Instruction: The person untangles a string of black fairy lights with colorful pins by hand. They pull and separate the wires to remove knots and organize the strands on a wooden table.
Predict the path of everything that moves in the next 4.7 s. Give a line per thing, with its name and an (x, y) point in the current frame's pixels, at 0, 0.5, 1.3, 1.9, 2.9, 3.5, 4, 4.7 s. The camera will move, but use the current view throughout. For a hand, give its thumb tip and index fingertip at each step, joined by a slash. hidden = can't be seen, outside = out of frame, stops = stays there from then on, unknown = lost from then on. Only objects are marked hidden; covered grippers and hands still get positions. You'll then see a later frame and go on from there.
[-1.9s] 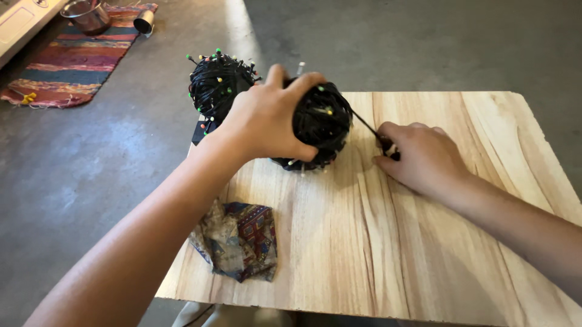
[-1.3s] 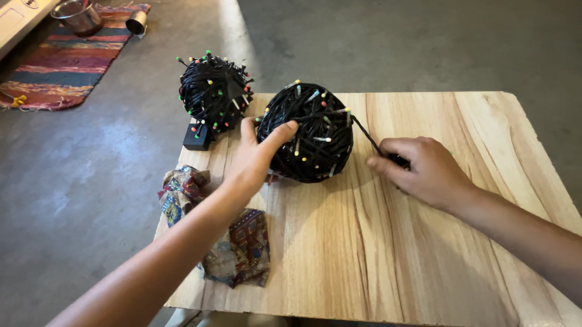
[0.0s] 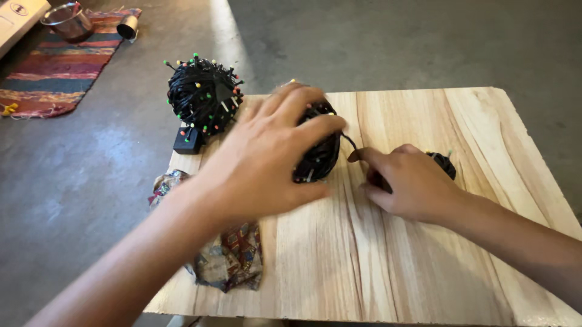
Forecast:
large ball of black fairy lights: (300, 138) (297, 123) (317, 134) (307, 148) (296, 135) (309, 139) (284, 134) (301, 145)
small ball of black fairy lights: (435, 168) (435, 168) (397, 156) (378, 150) (387, 152) (376, 169) (412, 160) (394, 156)
left hand: (331, 185)/(352, 112) (320, 149)/(287, 76) (332, 188)/(355, 102) (281, 129)/(282, 117) (309, 146)/(285, 84) (323, 146)/(312, 25) (310, 154)/(308, 85) (307, 168)/(278, 109)
right hand: (361, 192)/(357, 161) (343, 135)/(339, 139) (345, 175)/(348, 125) (363, 165)/(361, 155) (367, 155)/(369, 144) (357, 179)/(361, 155) (402, 153)/(399, 135) (355, 123)/(350, 111)

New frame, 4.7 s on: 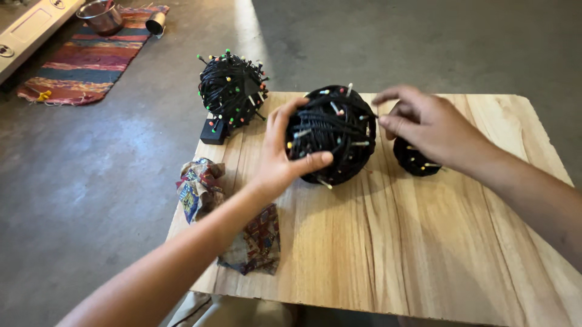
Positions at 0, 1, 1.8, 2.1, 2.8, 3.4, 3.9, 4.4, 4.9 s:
large ball of black fairy lights: (329, 135) (324, 133) (328, 140) (316, 127) (326, 134) (317, 109) (331, 116) (324, 108) (320, 117)
small ball of black fairy lights: (418, 153) (424, 145) (414, 156) (410, 160) (388, 180) (387, 178) (385, 180) (385, 178) (393, 174)
left hand: (332, 160)/(306, 101) (330, 142)/(303, 86) (327, 179)/(377, 94) (345, 125)/(306, 85) (323, 114)/(272, 72) (334, 117)/(296, 60) (305, 158)/(365, 73) (343, 124)/(336, 48) (347, 125)/(328, 67)
right hand: (381, 118)/(376, 106) (396, 158)/(410, 144) (384, 161)/(389, 157) (385, 163)/(396, 145) (374, 204)/(362, 167) (370, 208)/(360, 164) (374, 202)/(360, 165) (370, 201)/(360, 164) (380, 199)/(373, 154)

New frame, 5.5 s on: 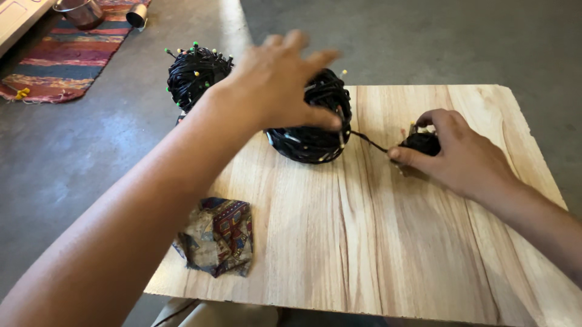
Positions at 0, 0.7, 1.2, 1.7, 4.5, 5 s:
large ball of black fairy lights: (307, 117) (307, 116) (300, 114) (293, 113) (317, 131) (314, 132)
small ball of black fairy lights: (422, 149) (410, 146) (470, 138) (537, 134) hidden hidden
left hand: (341, 130)/(335, 56) (316, 143)/(333, 58) (325, 102)/(299, 63) (316, 128)/(285, 68) (352, 145)/(314, 82) (310, 83)/(313, 84)
right hand: (389, 156)/(424, 126) (414, 166)/(415, 130) (463, 138)/(457, 107) (532, 147)/(512, 112) unknown

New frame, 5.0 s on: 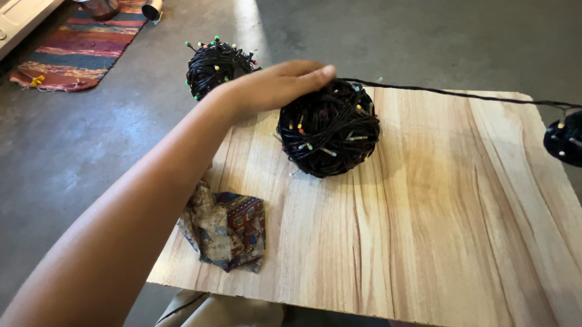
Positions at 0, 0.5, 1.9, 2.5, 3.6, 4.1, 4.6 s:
large ball of black fairy lights: (328, 128) (331, 126) (322, 110) (333, 105) (351, 115) (351, 126) (344, 130)
small ball of black fairy lights: hidden (566, 112) (462, 157) (401, 182) (377, 209) (386, 204) (438, 142)
left hand: (328, 78)/(330, 79) (327, 124)/(352, 67) (341, 98)/(307, 59) (327, 128)/(296, 72) (356, 127)/(332, 69) (359, 133)/(330, 78) (354, 122)/(341, 71)

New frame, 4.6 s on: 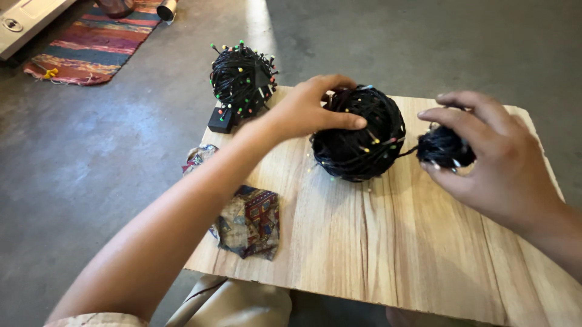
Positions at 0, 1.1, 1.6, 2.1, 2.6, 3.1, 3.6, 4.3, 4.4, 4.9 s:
large ball of black fairy lights: (358, 134) (372, 151) (368, 127) (384, 136) (380, 132) (380, 132) (380, 132) (367, 118) (366, 119) (373, 117)
small ball of black fairy lights: (446, 148) (459, 147) (485, 168) (495, 108) (462, 121) (479, 102) (468, 148) (405, 178) (417, 171) (427, 172)
left hand: (368, 127)/(358, 79) (361, 186)/(410, 100) (375, 143)/(355, 80) (399, 135)/(411, 96) (317, 104)/(320, 102) (343, 97)/(342, 92) (398, 156)/(417, 86) (397, 127)/(362, 68) (398, 131)/(361, 69) (374, 150)/(369, 71)
right hand: (424, 167)/(427, 120) (432, 166)/(449, 66) (471, 173)/(469, 106) (495, 58)/(463, 83) (468, 91)/(436, 85) (473, 83)/(476, 73) (460, 125)/(451, 133) (397, 168)/(397, 158) (404, 174)/(411, 150) (417, 187)/(436, 151)

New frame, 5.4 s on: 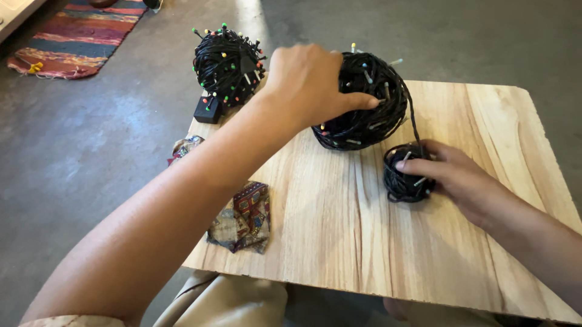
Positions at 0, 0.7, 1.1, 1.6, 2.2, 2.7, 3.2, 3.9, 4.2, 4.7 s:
large ball of black fairy lights: (361, 101) (366, 86) (366, 90) (369, 97) (375, 100) (366, 99) (366, 104) (368, 115) (369, 116) (389, 121)
small ball of black fairy lights: (408, 173) (426, 151) (400, 176) (409, 199) (396, 202) (364, 207) (271, 139) (260, 116) (274, 111) (293, 128)
left hand: (370, 110)/(332, 65) (384, 107)/(372, 49) (381, 106)/(380, 37) (372, 99)/(379, 39) (399, 106)/(377, 47) (365, 227)/(389, 167) (290, 150)/(294, 130) (272, 97)/(271, 98) (279, 91)/(282, 79) (297, 91)/(312, 119)
right hand: (406, 165)/(403, 151) (423, 153)/(433, 123) (411, 160)/(403, 136) (397, 162)/(406, 137) (380, 190)/(386, 171) (389, 172)/(369, 185) (349, 116)/(352, 54) (384, 141)/(346, 95) (354, 129)/(359, 73) (376, 129)/(361, 88)

